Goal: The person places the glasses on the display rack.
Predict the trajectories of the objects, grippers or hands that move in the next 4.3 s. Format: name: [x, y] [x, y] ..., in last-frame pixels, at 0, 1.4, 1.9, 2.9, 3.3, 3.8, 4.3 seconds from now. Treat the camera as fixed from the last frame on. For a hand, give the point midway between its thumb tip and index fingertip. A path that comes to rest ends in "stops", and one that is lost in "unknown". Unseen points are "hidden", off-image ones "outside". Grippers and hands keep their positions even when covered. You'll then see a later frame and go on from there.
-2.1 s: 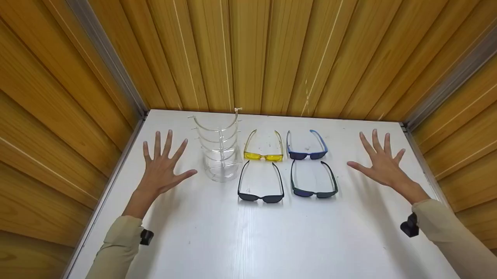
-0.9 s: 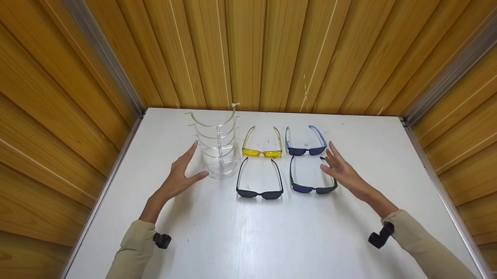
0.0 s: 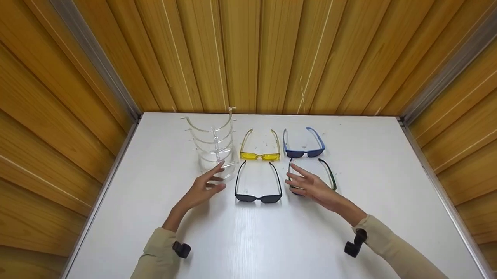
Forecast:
black sunglasses: [259, 198] [257, 200] [253, 200] [248, 201] [243, 198] [238, 197] [235, 195]
left hand: [228, 176] [239, 187] [233, 187] [226, 191] [221, 189] [216, 189] [214, 189]
right hand: [297, 175] [284, 192] [280, 192] [274, 188] [268, 182] [263, 181] [260, 179]

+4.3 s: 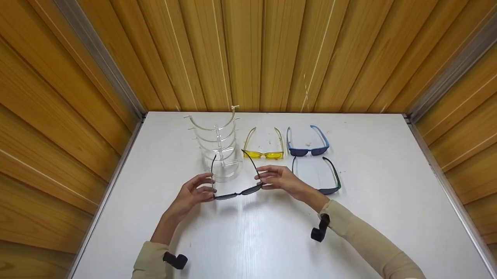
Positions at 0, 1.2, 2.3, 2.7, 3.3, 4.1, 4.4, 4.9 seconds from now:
black sunglasses: [238, 194] [229, 173] [224, 163] stops
left hand: [217, 187] [208, 170] [204, 161] [203, 160] [203, 161] [193, 167] [186, 179] [198, 183]
right hand: [263, 178] [254, 162] [249, 154] [247, 154] [247, 155] [254, 158] [267, 161] [294, 159]

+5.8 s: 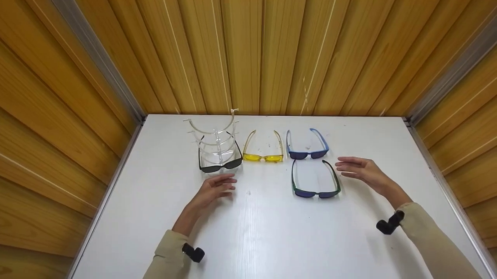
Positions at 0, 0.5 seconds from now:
left hand: [236, 183] [259, 183]
right hand: [343, 167] [354, 174]

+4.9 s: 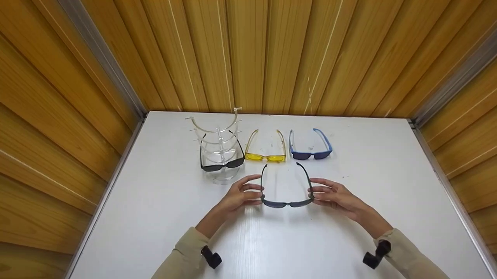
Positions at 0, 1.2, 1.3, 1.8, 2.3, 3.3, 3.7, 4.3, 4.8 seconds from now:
green-framed sunglasses: [288, 204] [271, 201] [270, 201] [264, 199] [261, 196] [254, 191] [249, 190] [244, 190] [241, 190]
left hand: [265, 188] [247, 187] [246, 187] [241, 185] [237, 183] [229, 177] [225, 178] [219, 178] [216, 179]
right hand: [316, 190] [297, 185] [296, 185] [292, 183] [289, 182] [283, 176] [278, 175] [272, 175] [269, 174]

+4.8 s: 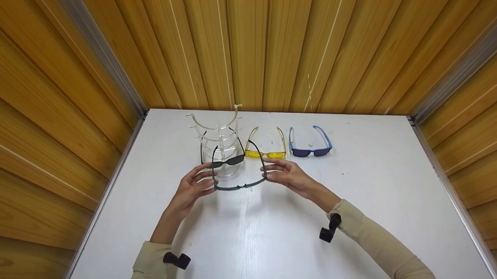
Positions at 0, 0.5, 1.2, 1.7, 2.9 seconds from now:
green-framed sunglasses: [241, 186] [233, 180] [227, 167] [224, 160] [223, 154]
left hand: [216, 175] [208, 170] [204, 161] [202, 153] [201, 149]
right hand: [269, 170] [261, 166] [255, 154] [253, 148] [248, 143]

